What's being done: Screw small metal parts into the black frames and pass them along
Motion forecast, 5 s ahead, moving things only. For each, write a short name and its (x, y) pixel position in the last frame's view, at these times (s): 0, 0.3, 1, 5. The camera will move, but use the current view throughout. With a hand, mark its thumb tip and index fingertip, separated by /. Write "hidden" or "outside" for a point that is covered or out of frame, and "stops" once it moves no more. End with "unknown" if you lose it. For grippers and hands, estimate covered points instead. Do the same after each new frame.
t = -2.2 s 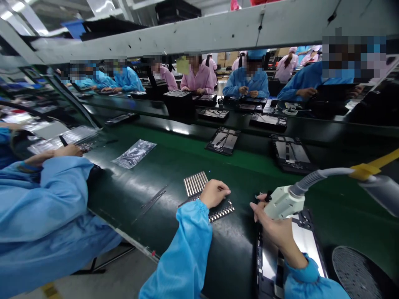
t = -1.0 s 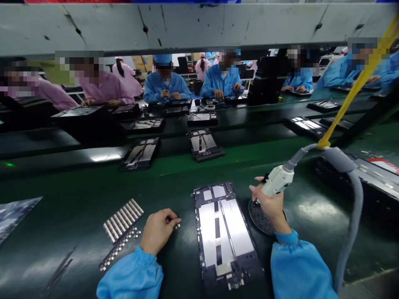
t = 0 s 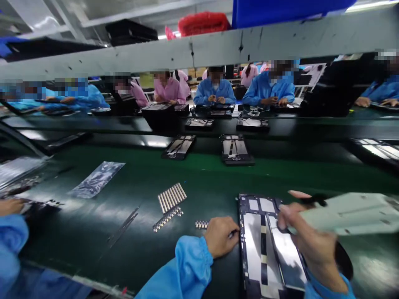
white electric screwdriver: (346, 216) (277, 195) (266, 191) (365, 224)
left hand: (235, 235)/(240, 236) (221, 215)/(224, 211) (220, 212)/(228, 208) (284, 289)/(292, 295)
right hand: (283, 205)/(291, 193) (246, 199)/(252, 191) (235, 196)/(242, 186) (322, 214)/(326, 221)

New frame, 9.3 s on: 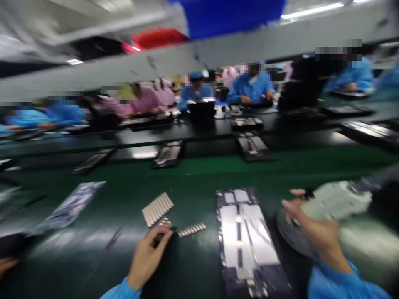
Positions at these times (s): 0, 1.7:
left hand: (174, 235)/(174, 237) (224, 228)/(227, 229)

